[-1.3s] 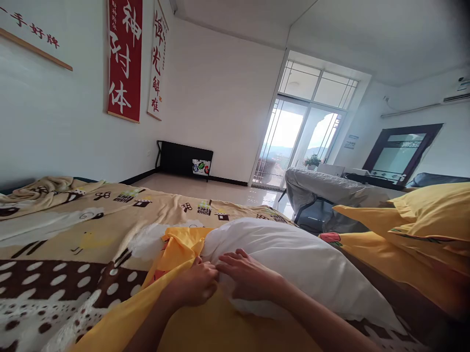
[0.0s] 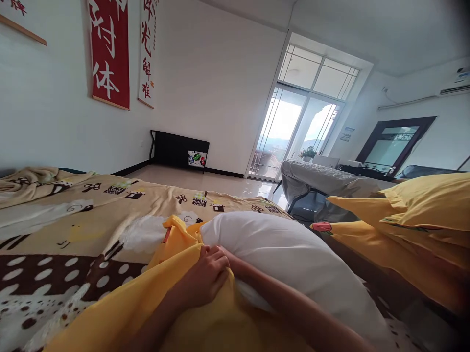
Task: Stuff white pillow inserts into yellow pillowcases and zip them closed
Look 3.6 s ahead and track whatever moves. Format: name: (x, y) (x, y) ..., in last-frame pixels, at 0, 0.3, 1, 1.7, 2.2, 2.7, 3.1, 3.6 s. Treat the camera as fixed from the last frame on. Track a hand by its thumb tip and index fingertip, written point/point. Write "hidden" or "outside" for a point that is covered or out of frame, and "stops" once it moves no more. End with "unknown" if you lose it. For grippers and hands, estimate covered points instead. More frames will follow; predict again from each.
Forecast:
white pillow insert: hidden hidden (277, 270) (286, 275) (296, 275) (286, 284) (309, 285) (308, 290)
yellow pillowcase: (173, 298) (171, 304) (162, 293) (145, 305) (153, 301) (158, 292) (162, 287) (168, 292)
left hand: (228, 275)/(226, 283) (210, 284)/(212, 285) (202, 251)/(204, 249) (185, 255)/(190, 245) (214, 254)/(215, 256) unknown

